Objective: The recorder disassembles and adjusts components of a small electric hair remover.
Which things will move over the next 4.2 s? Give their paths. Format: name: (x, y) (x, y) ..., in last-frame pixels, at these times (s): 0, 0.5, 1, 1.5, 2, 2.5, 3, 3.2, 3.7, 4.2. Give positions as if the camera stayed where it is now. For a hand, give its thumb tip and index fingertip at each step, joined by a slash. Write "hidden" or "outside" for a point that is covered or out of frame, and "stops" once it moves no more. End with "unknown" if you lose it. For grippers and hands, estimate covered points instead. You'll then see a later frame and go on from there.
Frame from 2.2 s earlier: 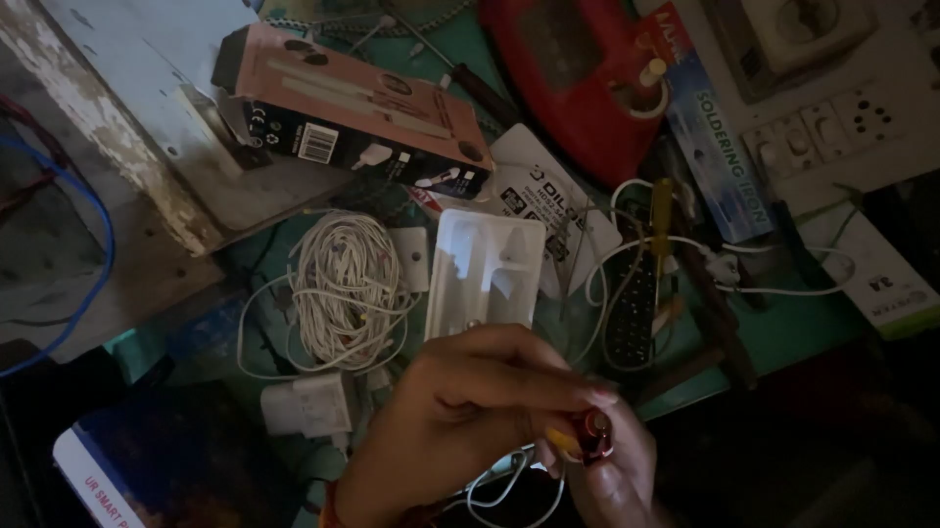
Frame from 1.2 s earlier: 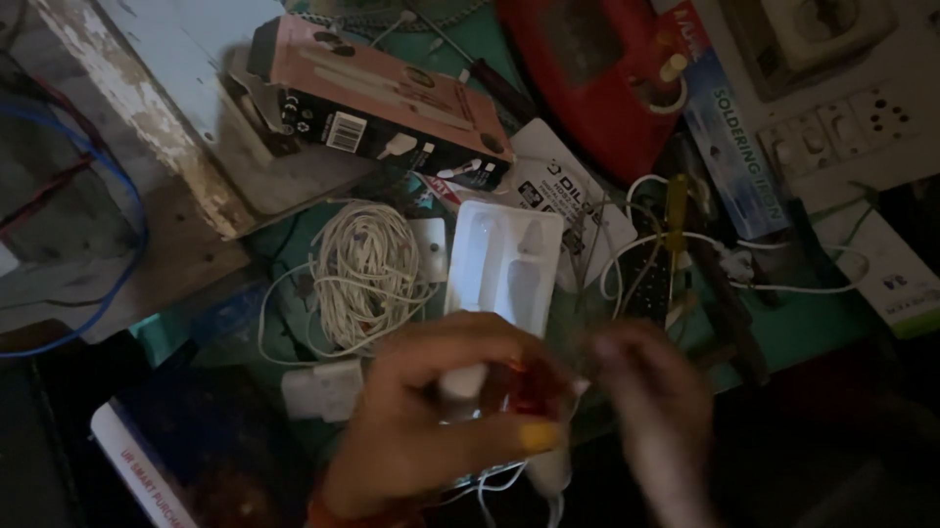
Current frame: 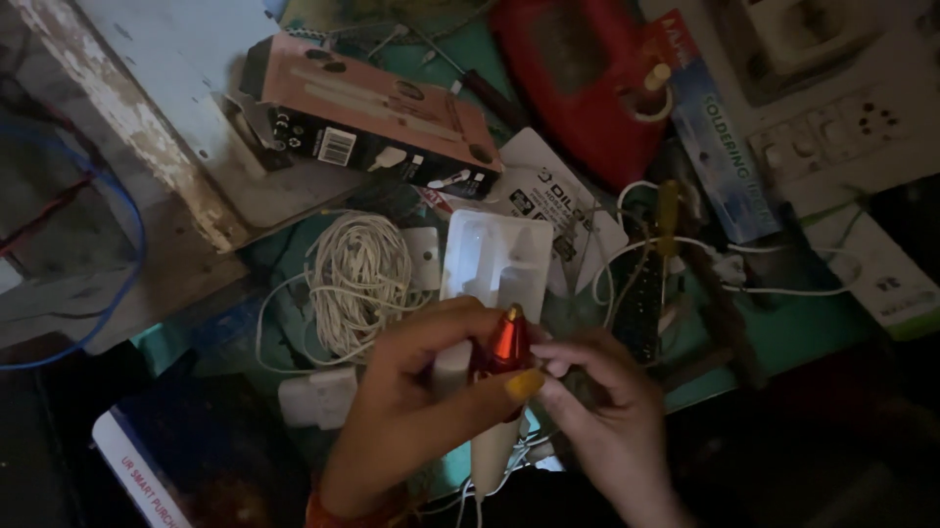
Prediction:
white and copper hair remover: (496, 408) (498, 404) (493, 400) (490, 399) (495, 394) (528, 379) (543, 369) (549, 378) (568, 377) (569, 333)
white hair remover cap: (451, 364) (454, 359) (447, 354) (445, 355) (446, 353) hidden hidden hidden hidden (386, 321)
left hand: (526, 388)/(526, 347) (524, 373)/(531, 343) (508, 367)/(522, 333) (506, 366)/(521, 325) (515, 363)/(525, 327) (557, 416)/(540, 375) (572, 416)/(505, 385) (587, 418)/(536, 399) (529, 364)/(528, 359) (437, 295)/(443, 313)
right hand: (541, 384)/(539, 353) (537, 376)/(539, 348) (558, 376)/(548, 343) (523, 384)/(522, 337) (533, 368)/(533, 332) (564, 383)/(562, 346) (619, 347)/(596, 318) (608, 338)/(582, 312) (632, 319)/(616, 321) (647, 295)/(625, 283)

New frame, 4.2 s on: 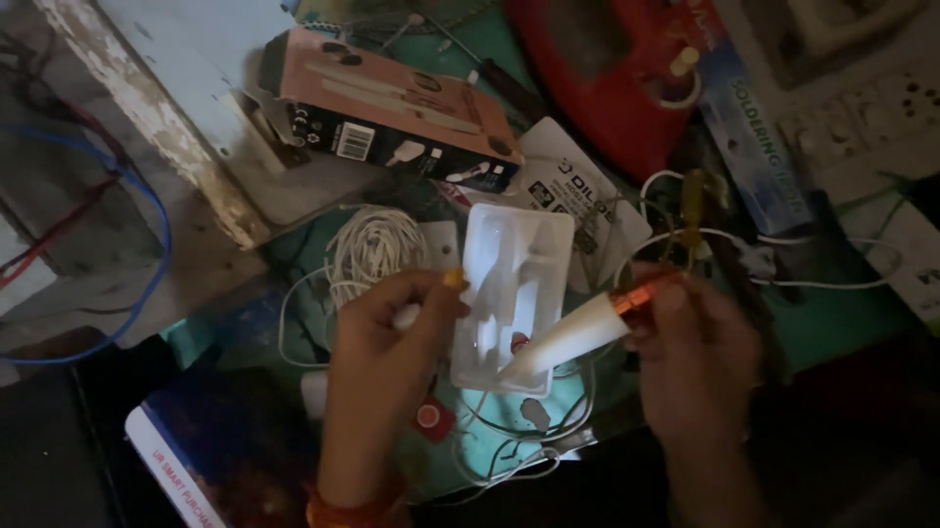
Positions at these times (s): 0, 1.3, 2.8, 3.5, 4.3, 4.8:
white and copper hair remover: (590, 327) (486, 338) (399, 303) (427, 308) (456, 285) (430, 244)
white hair remover cap: (407, 315) hidden hidden hidden (418, 327) (387, 341)
white plastic packaging tray: (511, 299) (548, 284) (550, 291) (550, 300) stops
small copper trimmer head: (520, 345) (520, 345) (520, 345) (558, 354) stops
left hand: (457, 290)/(463, 308) (497, 315)/(514, 320) (367, 269)/(340, 239) (383, 279)/(428, 250) (427, 309)/(432, 239) (440, 292)/(406, 244)
right hand: (671, 288)/(647, 276) (571, 346)/(607, 314) (585, 350)/(604, 314) (563, 376)/(565, 334) (562, 371)/(572, 329) (566, 367)/(564, 345)

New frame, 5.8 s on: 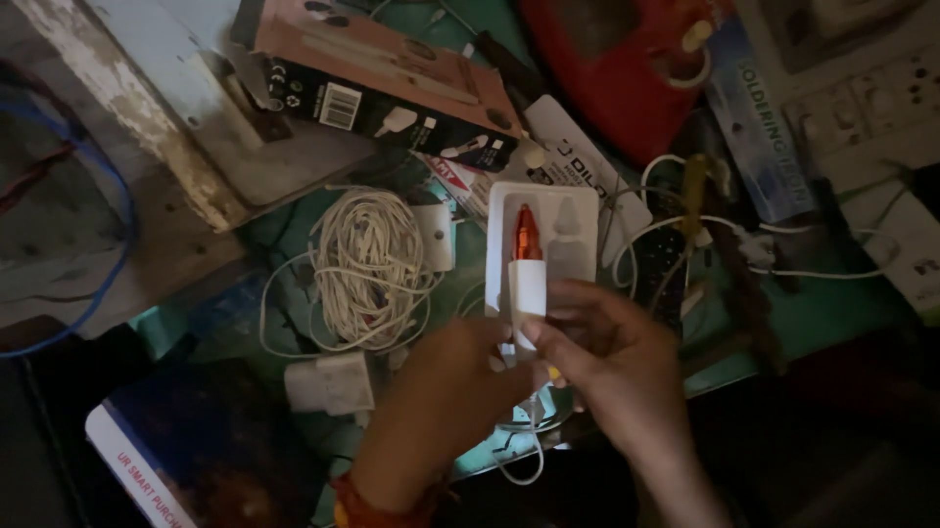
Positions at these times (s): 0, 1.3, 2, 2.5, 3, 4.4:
white and copper hair remover: (527, 290) (525, 292) (531, 370) (517, 360) (537, 352) (488, 342)
white hair remover cap: hidden hidden (423, 277) (449, 293) (476, 296) (470, 274)
white plastic packaging tray: (542, 280) (542, 286) (492, 332) stops
left hand: (540, 362)/(523, 367) (448, 292)/(469, 309) (361, 237)/(412, 221) (397, 238)/(438, 236) (435, 243)/(471, 233) (449, 304)/(462, 359)
right hand: (534, 327)/(541, 292) (522, 336)/(554, 306) (573, 419)/(560, 364) (533, 397)/(531, 343) (538, 374)/(536, 331) (491, 396)/(508, 331)

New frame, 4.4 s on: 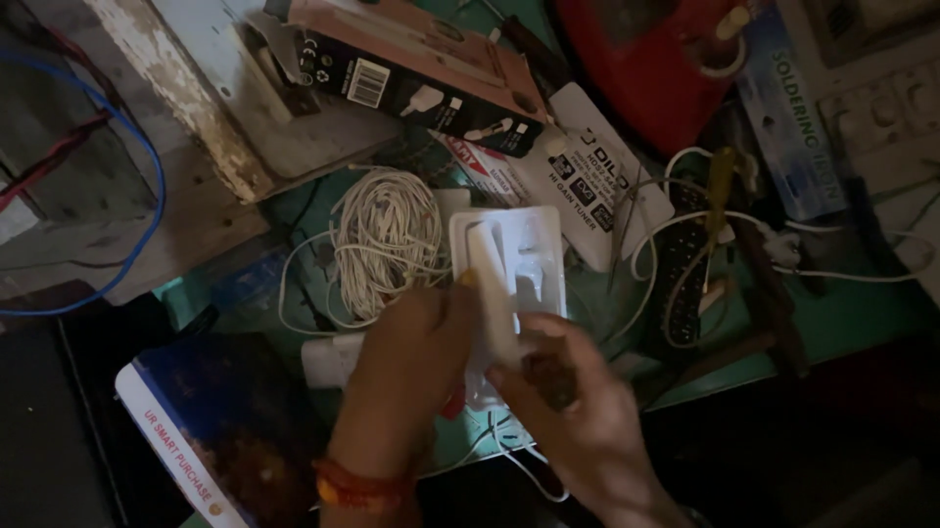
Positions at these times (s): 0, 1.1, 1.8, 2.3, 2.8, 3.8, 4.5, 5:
white USB charging cable: (529, 472) (529, 472) (529, 472) (529, 472) (529, 472) (529, 472) (529, 472) (512, 460)
left hand: (465, 290)/(474, 346) (511, 369)/(493, 305) (471, 286)/(467, 314) (471, 286)/(470, 316) (473, 295)/(467, 327) (471, 290)/(469, 322) (518, 340)/(494, 310) (525, 329)/(495, 300)
right hand: (501, 384)/(520, 321) (563, 357)/(566, 340) (685, 312)/(674, 300) (665, 310)/(653, 301) (654, 312)/(639, 303) (626, 318)/(611, 308) (615, 322)/(601, 311) (496, 413)/(526, 408)

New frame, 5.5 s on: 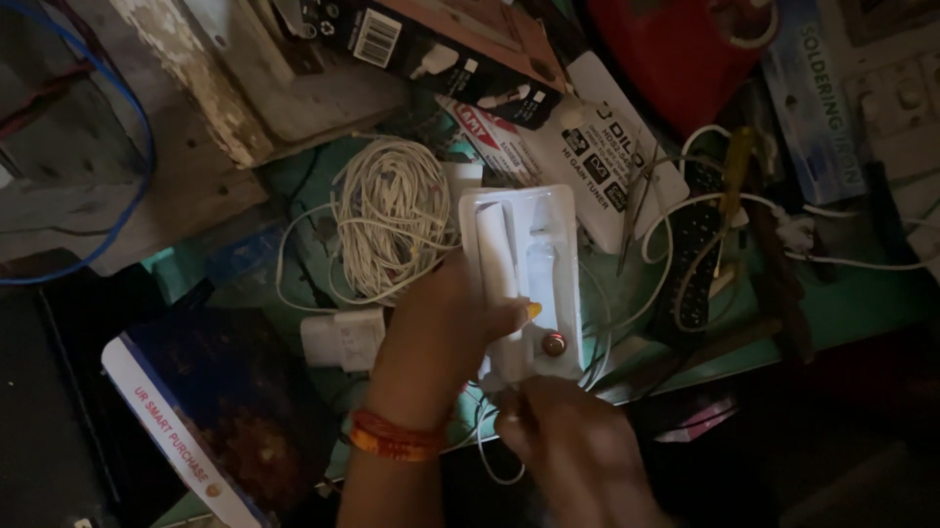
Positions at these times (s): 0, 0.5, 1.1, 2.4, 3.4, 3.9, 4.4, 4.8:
white and copper hair remover: (502, 296) (499, 296) (485, 309) stops
small copper trimmer head: (554, 343) (554, 343) (554, 343) (535, 232) (532, 219) stops
white USB charging cable: (489, 458) (507, 476) (574, 466) (563, 393) (636, 403) (696, 355) hidden hidden
white USB wall charger: (342, 339) (342, 339) (342, 339) (342, 339) (342, 339) (342, 339) (353, 346) (362, 352)
left hand: (524, 311)/(488, 274) (521, 311)/(491, 276) (524, 317)/(489, 285) (529, 318)/(494, 276) (532, 338)/(468, 350) (593, 370)/(607, 363) (516, 345)/(550, 284) (293, 243)/(330, 203)
right hand: (510, 419)/(522, 407) (508, 446)/(510, 431) (581, 373)/(580, 355) (546, 244)/(551, 224) (763, 263)/(689, 232) (872, 250)/(860, 239) (439, 483)/(420, 434) (371, 389)/(373, 314)

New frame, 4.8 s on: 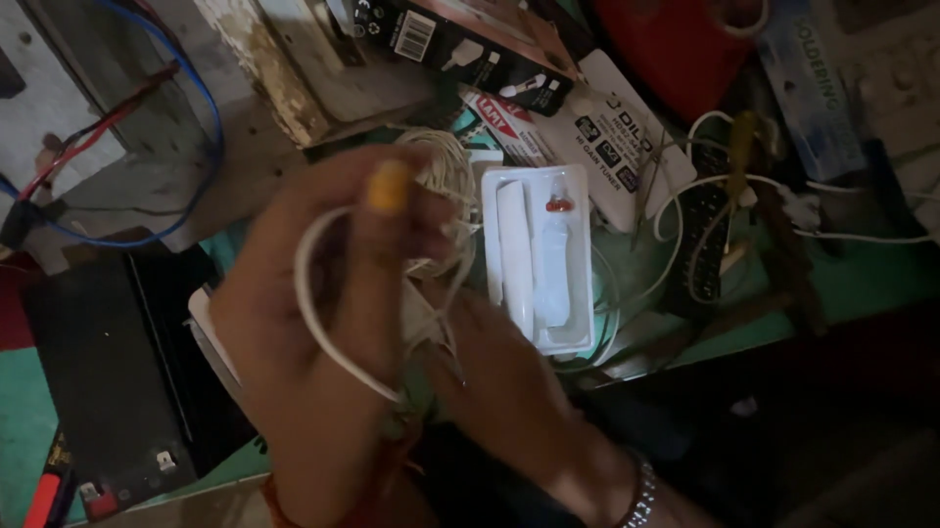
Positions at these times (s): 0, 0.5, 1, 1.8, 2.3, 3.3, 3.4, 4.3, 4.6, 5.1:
white USB charging cable: (308, 308) (259, 293) (269, 313) (564, 271) (681, 198) (625, 165) (623, 161) (712, 161) (682, 129) (689, 151)
white USB wall charger: (419, 318) (395, 319) (397, 342) (643, 242) (597, 256) (639, 211) (632, 216) (637, 214) (616, 212) (608, 216)
left hand: (403, 179)/(423, 157) (296, 164)/(330, 153) (309, 129)/(353, 121) (636, 205)/(633, 177) (546, 168)/(549, 156) (668, 249)/(630, 167) (650, 252)/(623, 174) (654, 233)/(637, 173) (630, 218)/(613, 164) (616, 219)/(616, 176)
right hand: (425, 353)/(426, 287) (420, 361)/(401, 320) (406, 381)/(419, 319) (734, 295)/(654, 170) (678, 365)/(638, 180) (652, 256)/(633, 227) (670, 256)/(647, 227) (679, 257)/(689, 261) (685, 255)/(654, 235) (650, 266)/(640, 276)

